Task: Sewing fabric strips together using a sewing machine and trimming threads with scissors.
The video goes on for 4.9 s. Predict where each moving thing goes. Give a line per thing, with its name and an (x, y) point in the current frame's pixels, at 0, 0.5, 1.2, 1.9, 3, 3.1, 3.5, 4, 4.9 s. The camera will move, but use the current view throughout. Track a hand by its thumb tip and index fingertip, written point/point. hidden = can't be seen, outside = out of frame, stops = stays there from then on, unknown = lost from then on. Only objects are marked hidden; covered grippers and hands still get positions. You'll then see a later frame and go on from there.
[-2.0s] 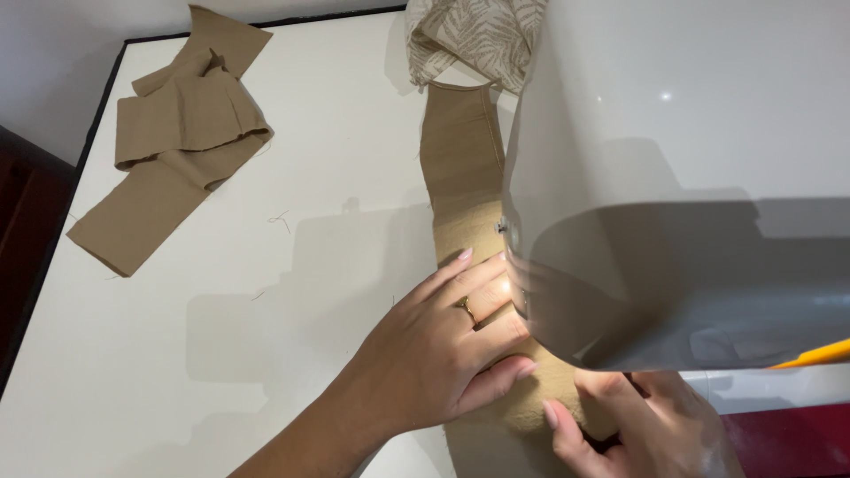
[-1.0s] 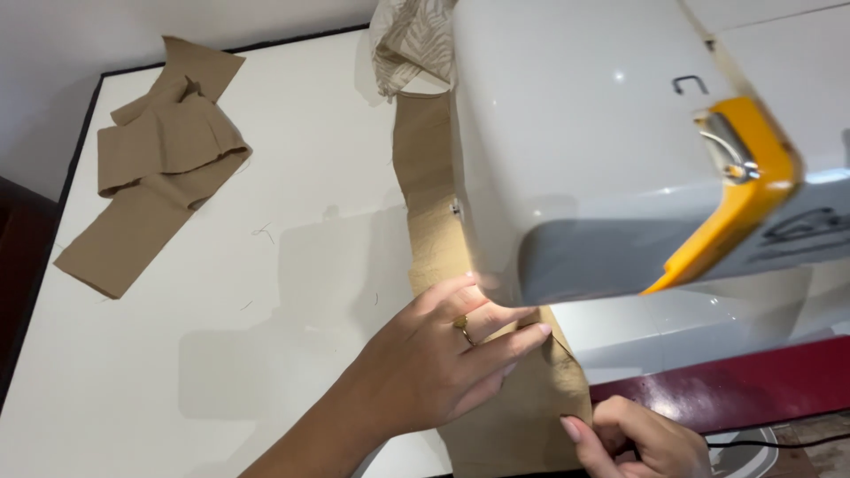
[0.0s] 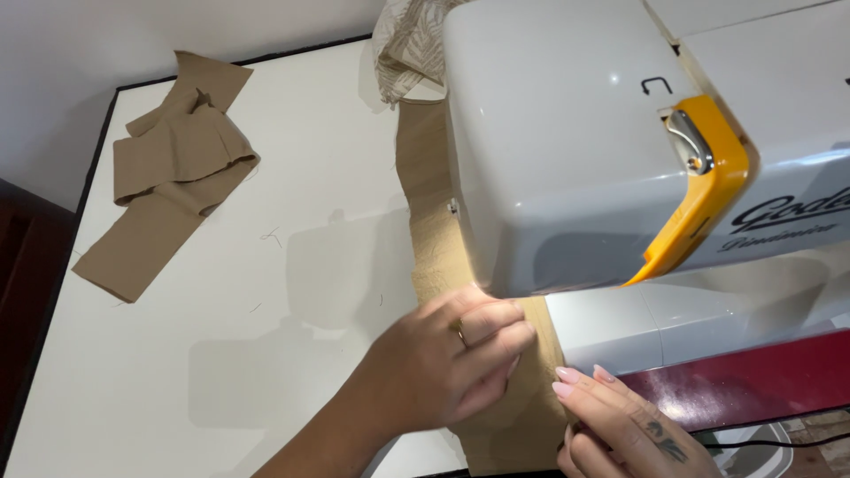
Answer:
long tan fabric strip with folded hem: (452, 279) (448, 275) (445, 273) (444, 271) (441, 252) (440, 248) (441, 240) (440, 235) (442, 250)
left hand: (508, 351)/(525, 333) (503, 360)/(528, 349) (505, 351)/(539, 319) (504, 348)/(522, 325) (490, 341)/(495, 322) (486, 334)/(491, 318) (484, 335)/(475, 316) (479, 324)/(481, 315) (527, 353)/(520, 306)
right hand: (560, 440)/(582, 452) (552, 446)/(568, 440) (558, 432)/(571, 450) (561, 417)/(564, 438) (530, 390)/(538, 382) (528, 389)/(536, 381) (524, 389)/(537, 365) (523, 378)/(544, 361) (582, 399)/(607, 446)

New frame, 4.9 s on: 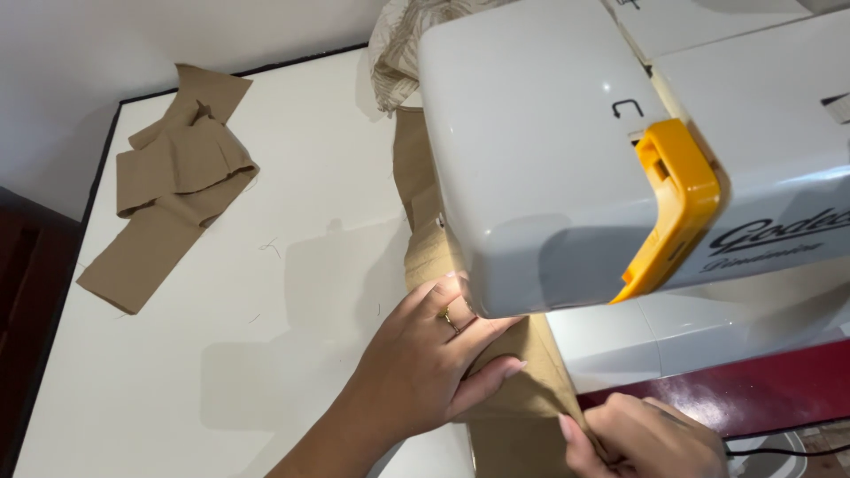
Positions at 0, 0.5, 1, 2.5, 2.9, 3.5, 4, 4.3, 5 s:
left hand: (517, 361)/(510, 312) (512, 358)/(537, 340) (519, 355)/(496, 317) (504, 323)/(511, 308) (503, 319)/(505, 312) (509, 349)/(496, 307) (509, 346)/(499, 301) (504, 345)/(504, 306) (510, 351)/(506, 299)
right hand: (573, 406)/(599, 454) (587, 418)/(583, 455) (589, 417)/(590, 455) (573, 413)/(595, 408) (586, 336)/(596, 354) (569, 346)/(593, 364) (555, 350)/(577, 361) (553, 353)/(576, 368) (559, 362)/(564, 363)

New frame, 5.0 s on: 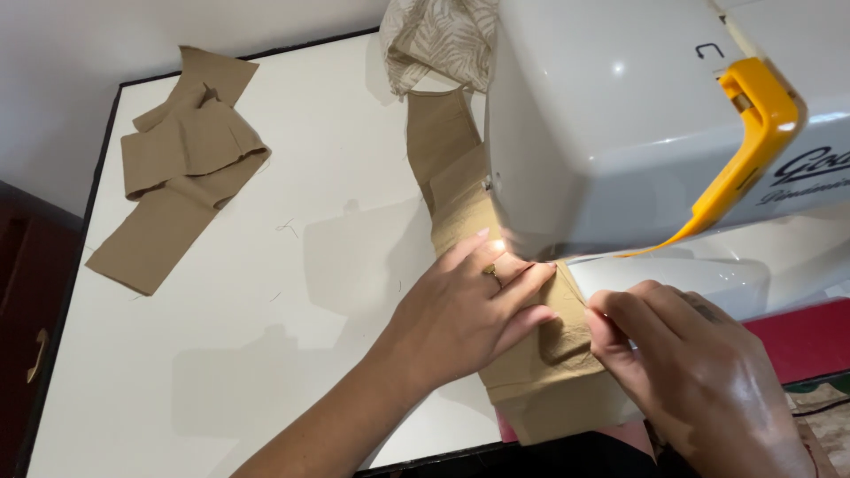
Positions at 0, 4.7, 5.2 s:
long tan fabric strip with folded hem: (474, 223) (479, 254) (479, 254)

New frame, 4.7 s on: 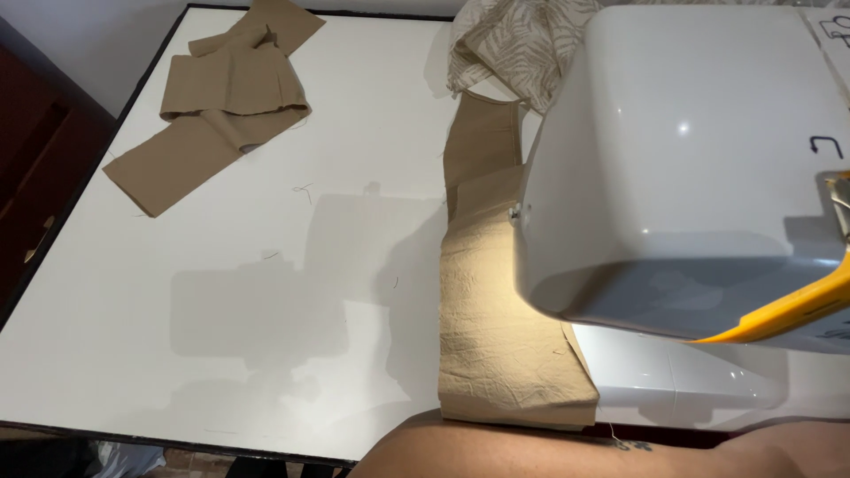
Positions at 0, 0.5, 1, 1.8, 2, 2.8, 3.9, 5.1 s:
long tan fabric strip with folded hem: (485, 276) (485, 276) (485, 276) (493, 241) (490, 241) (500, 242) (503, 241) (498, 247)

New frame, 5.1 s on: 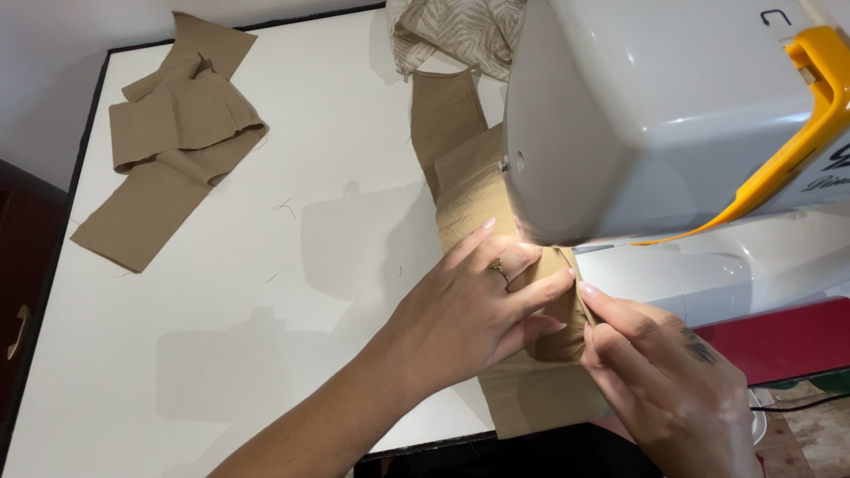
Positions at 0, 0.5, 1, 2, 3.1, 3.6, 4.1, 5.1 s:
left hand: (550, 317)/(565, 277) (549, 314)/(557, 268) (550, 316)/(561, 267) (546, 320)/(562, 282) (554, 323)/(565, 274) (552, 323)/(557, 258) (549, 322)/(562, 267) (558, 323)/(554, 261)
right hand: (601, 335)/(603, 338) (597, 325)/(600, 344) (599, 312)/(615, 340) (601, 334)/(596, 360) (591, 294)/(601, 324) (616, 298)/(617, 322) (615, 317)/(589, 315) (621, 350)/(586, 322)

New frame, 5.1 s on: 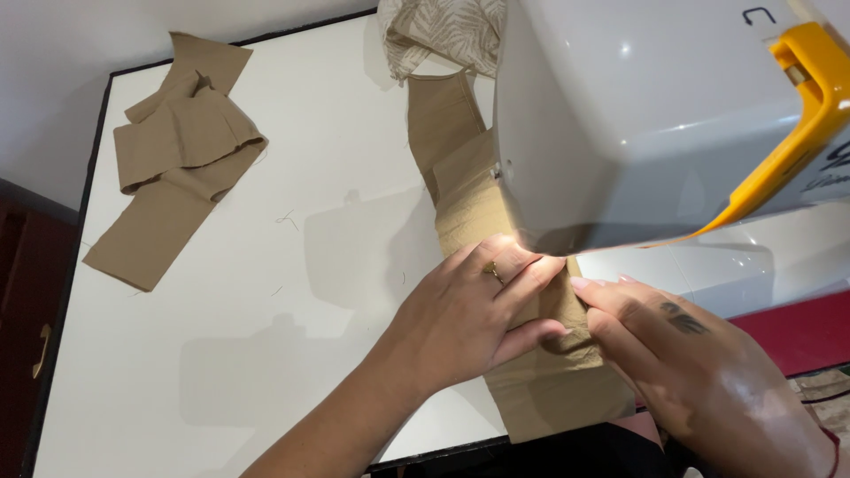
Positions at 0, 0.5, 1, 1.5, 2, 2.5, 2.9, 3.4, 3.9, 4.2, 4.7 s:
left hand: (560, 325)/(553, 263) (570, 342)/(576, 266) (571, 349)/(577, 276) (568, 342)/(577, 267) (564, 338)/(575, 263) (559, 332)/(569, 279) (557, 341)/(568, 280) (550, 341)/(570, 281) (548, 341)/(564, 282) (554, 346)/(563, 293) (549, 339)/(568, 293)
right hand: (625, 350)/(589, 323) (613, 373)/(590, 322) (610, 364)/(592, 333) (589, 336)/(631, 340) (623, 339)/(609, 364) (599, 344)/(609, 354) (609, 334)/(621, 327) (636, 303)/(618, 336) (611, 321)/(623, 350) (611, 335)/(609, 349) (607, 342)/(606, 343)

